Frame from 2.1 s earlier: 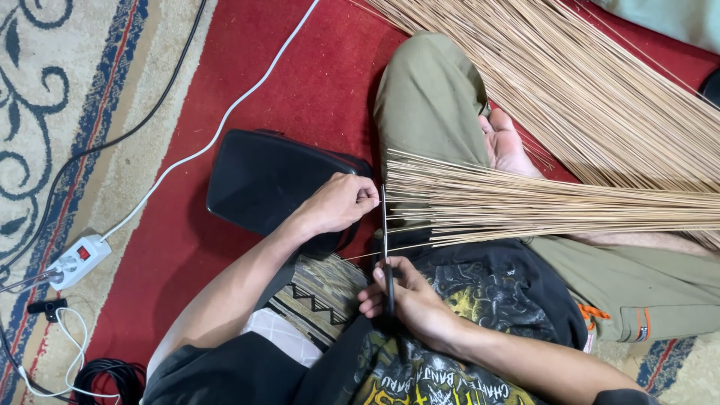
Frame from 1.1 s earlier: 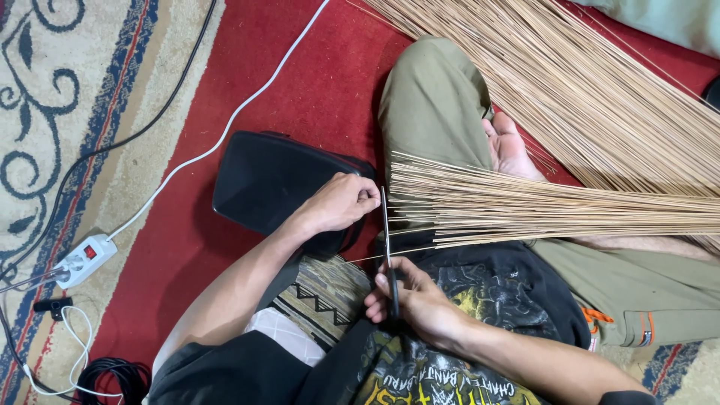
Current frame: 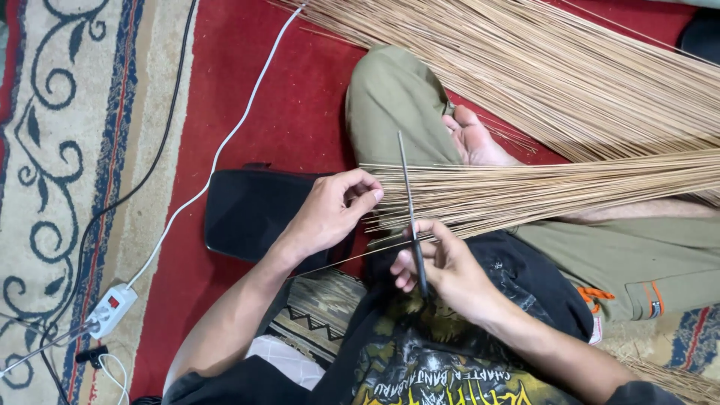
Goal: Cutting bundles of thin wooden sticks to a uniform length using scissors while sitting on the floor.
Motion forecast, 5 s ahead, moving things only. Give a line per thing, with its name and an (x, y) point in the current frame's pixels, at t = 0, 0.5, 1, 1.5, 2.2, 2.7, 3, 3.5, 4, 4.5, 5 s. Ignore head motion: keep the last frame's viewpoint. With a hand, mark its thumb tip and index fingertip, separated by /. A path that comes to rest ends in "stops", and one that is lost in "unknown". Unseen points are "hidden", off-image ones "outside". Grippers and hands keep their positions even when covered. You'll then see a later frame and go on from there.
black-handled scissors: (413, 227) (522, 161) (564, 153) (570, 130) (516, 132) (521, 128) (521, 123) (521, 121) (521, 123) (525, 124) (559, 99)
left hand: (376, 197)/(381, 195) (471, 186)/(474, 188) (525, 170)/(524, 173) (506, 150)/(500, 150) (495, 141)/(497, 148) (489, 142)/(499, 142) (486, 141)/(502, 134) (492, 138)/(499, 137) (498, 137)/(498, 139) (495, 141)/(503, 140) (511, 126)/(508, 114)
right hand: (405, 255)/(406, 233) (488, 192)/(510, 170) (527, 177)/(553, 159) (545, 156)/(570, 138) (524, 162)/(530, 140) (526, 159)/(532, 137) (527, 156)/(532, 132) (525, 154)/(530, 129) (524, 154)/(529, 131) (525, 155)/(531, 133) (546, 131)/(564, 106)

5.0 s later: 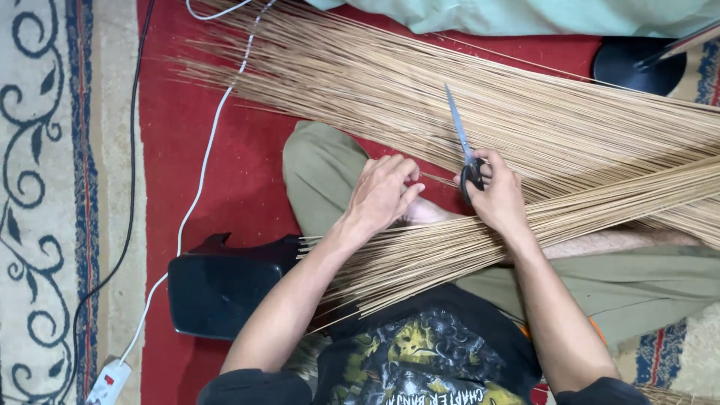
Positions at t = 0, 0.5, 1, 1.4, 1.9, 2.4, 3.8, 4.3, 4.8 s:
black-handled scissors: (466, 151) (411, 197) (339, 313) (321, 345) (310, 363) (301, 362) (301, 353) stops
left hand: (418, 190)/(412, 181) (326, 280)/(314, 271) (267, 315)/(269, 304) (261, 325)/(269, 323) (264, 296)/(273, 296) stops
right hand: (459, 183)/(472, 156) (401, 233)/(410, 203) (335, 341)/(334, 320) (319, 374)/(318, 356) (308, 387)/(313, 376) (296, 380)/(304, 376) (295, 378)/(302, 365) stops

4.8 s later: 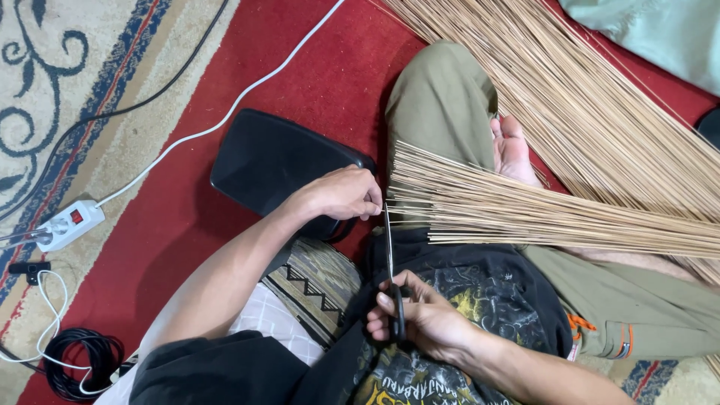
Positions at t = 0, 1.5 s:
right hand: (385, 298)/(384, 293) (372, 277)/(377, 278)

